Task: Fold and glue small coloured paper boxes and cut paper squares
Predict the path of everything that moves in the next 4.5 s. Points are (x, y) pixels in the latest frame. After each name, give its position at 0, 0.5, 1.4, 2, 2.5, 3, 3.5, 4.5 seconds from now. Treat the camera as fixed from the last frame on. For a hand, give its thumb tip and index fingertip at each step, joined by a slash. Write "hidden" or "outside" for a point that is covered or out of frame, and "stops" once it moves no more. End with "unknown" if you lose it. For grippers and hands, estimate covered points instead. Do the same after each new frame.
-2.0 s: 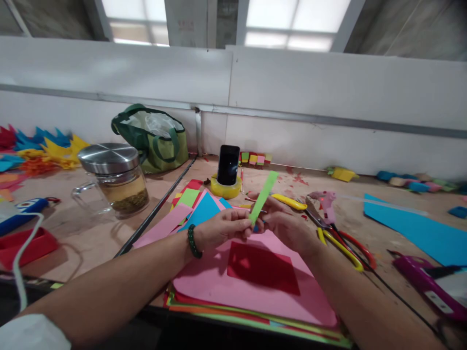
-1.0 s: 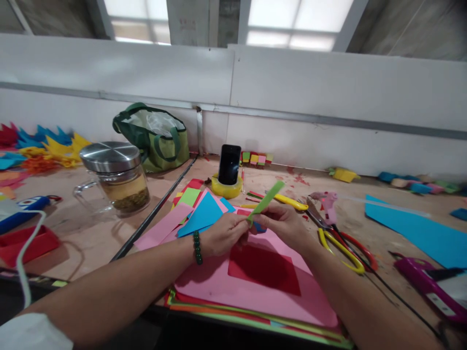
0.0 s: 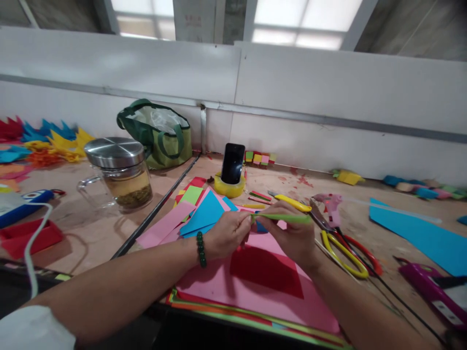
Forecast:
light green paper strip: (281, 218) (262, 247) (257, 219) (247, 243) (237, 195) (278, 214) (280, 217) (248, 224)
left hand: (253, 217)/(251, 235) (254, 211)/(251, 230) (258, 223)/(262, 234) (267, 223)/(265, 241) (260, 210)/(259, 224) (253, 220)/(257, 231) (252, 221)/(254, 234) (255, 213)/(260, 222)
right hand: (260, 219)/(256, 220) (258, 231)/(245, 223) (261, 222)/(262, 227) (259, 217)/(263, 225) (257, 209)/(256, 215) (258, 219)/(256, 218) (260, 218)/(256, 217) (262, 230)/(248, 223)

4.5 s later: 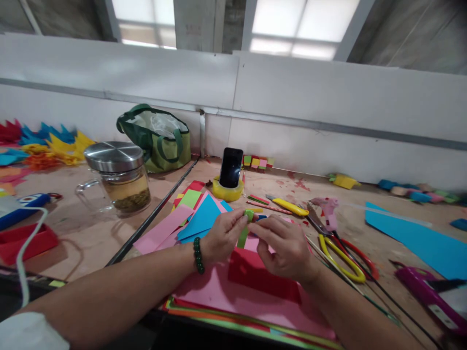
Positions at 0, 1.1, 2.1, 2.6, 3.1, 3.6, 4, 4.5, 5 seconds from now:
light green paper strip: (245, 228) (251, 199) (264, 214) (266, 215) (264, 218) (251, 229) (245, 224) (249, 224) hidden
left hand: (253, 217)/(258, 226) (259, 217)/(261, 219) (262, 220)/(259, 224) (260, 218)/(260, 224) (258, 219)/(260, 226) (257, 215)/(258, 224) (254, 211)/(254, 226) (254, 219)/(260, 227) (257, 223)/(262, 228)
right hand: (259, 234)/(245, 227) (264, 207)/(265, 214) (255, 219)/(257, 221) (257, 216)/(257, 220) (257, 218)/(254, 219) (257, 231)/(245, 227) (257, 228)/(245, 219) (259, 218)/(256, 224) (255, 221)/(257, 226)

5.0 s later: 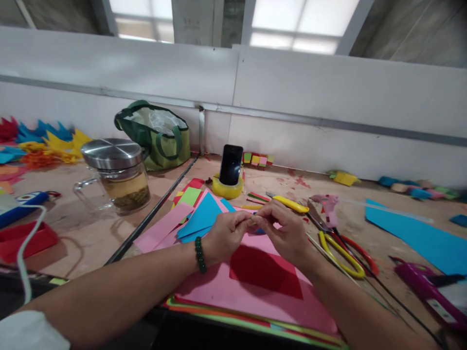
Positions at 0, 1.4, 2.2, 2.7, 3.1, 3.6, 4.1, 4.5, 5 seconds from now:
light green paper strip: hidden (260, 224) (258, 214) (257, 215) (251, 223) (253, 217) (253, 221) (255, 206) (251, 211)
left hand: (257, 220)/(262, 225) (251, 217)/(249, 234) (257, 219)/(254, 229) (251, 217)/(249, 232) (255, 214)/(251, 228) (253, 219)/(255, 229) (257, 223)/(262, 236) (254, 209)/(261, 221) (254, 223)/(256, 230)
right hand: (255, 217)/(257, 223) (259, 220)/(255, 222) (261, 215)/(259, 219) (259, 218)/(254, 222) (258, 231)/(246, 224) (258, 217)/(257, 215) (254, 214)/(256, 225) (263, 207)/(266, 216) (253, 218)/(252, 207)

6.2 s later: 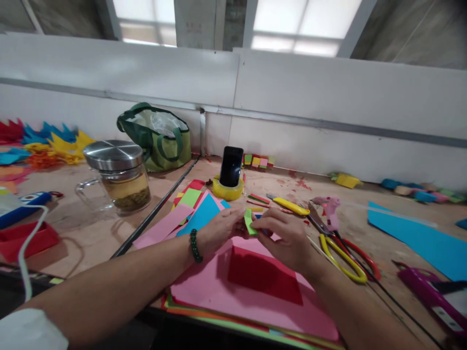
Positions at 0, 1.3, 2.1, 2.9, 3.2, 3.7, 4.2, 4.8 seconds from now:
light green paper strip: (250, 223) (254, 218) (251, 218) (257, 217) (256, 217) (251, 222) stops
left hand: (251, 209)/(255, 223) (253, 218)/(258, 236) (257, 220)/(254, 238) (261, 223)/(262, 236) (258, 221)/(259, 232) (256, 218)/(253, 234) (256, 217)/(261, 230) (256, 224)/(259, 235)
right hand: (257, 227)/(251, 230) (252, 223)/(252, 231) (250, 221)/(256, 231) (253, 218)/(256, 222) (255, 218)/(257, 222) (255, 232)/(246, 230) (258, 223)/(253, 217) (254, 217)/(259, 226)

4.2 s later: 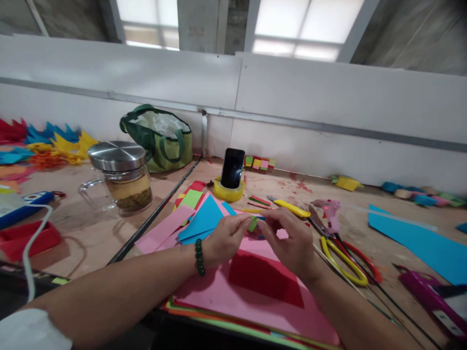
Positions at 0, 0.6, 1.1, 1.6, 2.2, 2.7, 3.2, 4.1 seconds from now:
light green paper strip: (253, 225) (254, 226) (252, 215) (252, 222) (250, 218) (256, 222) hidden hidden
left hand: (258, 219)/(262, 232) (258, 226)/(261, 237) (259, 217)/(258, 216) (257, 225)/(259, 238) (259, 219)/(257, 231) (262, 223)/(263, 235) (258, 219)/(265, 241) (259, 223)/(259, 235)
right hand: (259, 224)/(255, 219) (256, 219)/(260, 228) (257, 215)/(259, 222) (255, 222)/(254, 224) (258, 228)/(250, 225) (258, 224)/(254, 217) (265, 226)/(260, 231) (259, 230)/(253, 229)

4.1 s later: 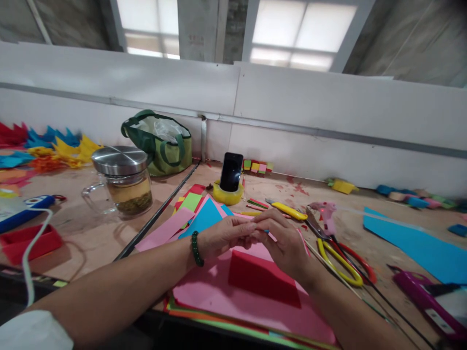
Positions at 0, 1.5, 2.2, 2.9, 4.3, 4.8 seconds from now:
light green paper strip: hidden (252, 212) (236, 211) (224, 211) stops
red paper strip: (258, 203) (258, 203) (258, 203) (258, 203) (259, 165) (261, 165)
left hand: (257, 225)/(257, 237) (251, 214)/(251, 208) (236, 204)/(232, 208) (210, 183)/(223, 191) (266, 163)/(260, 177) (270, 168)/(262, 179)
right hand: (257, 232)/(251, 230) (266, 216)/(266, 204) (283, 202)/(279, 205) (273, 195)/(271, 202) (272, 182)/(258, 180) (266, 181)/(258, 181)

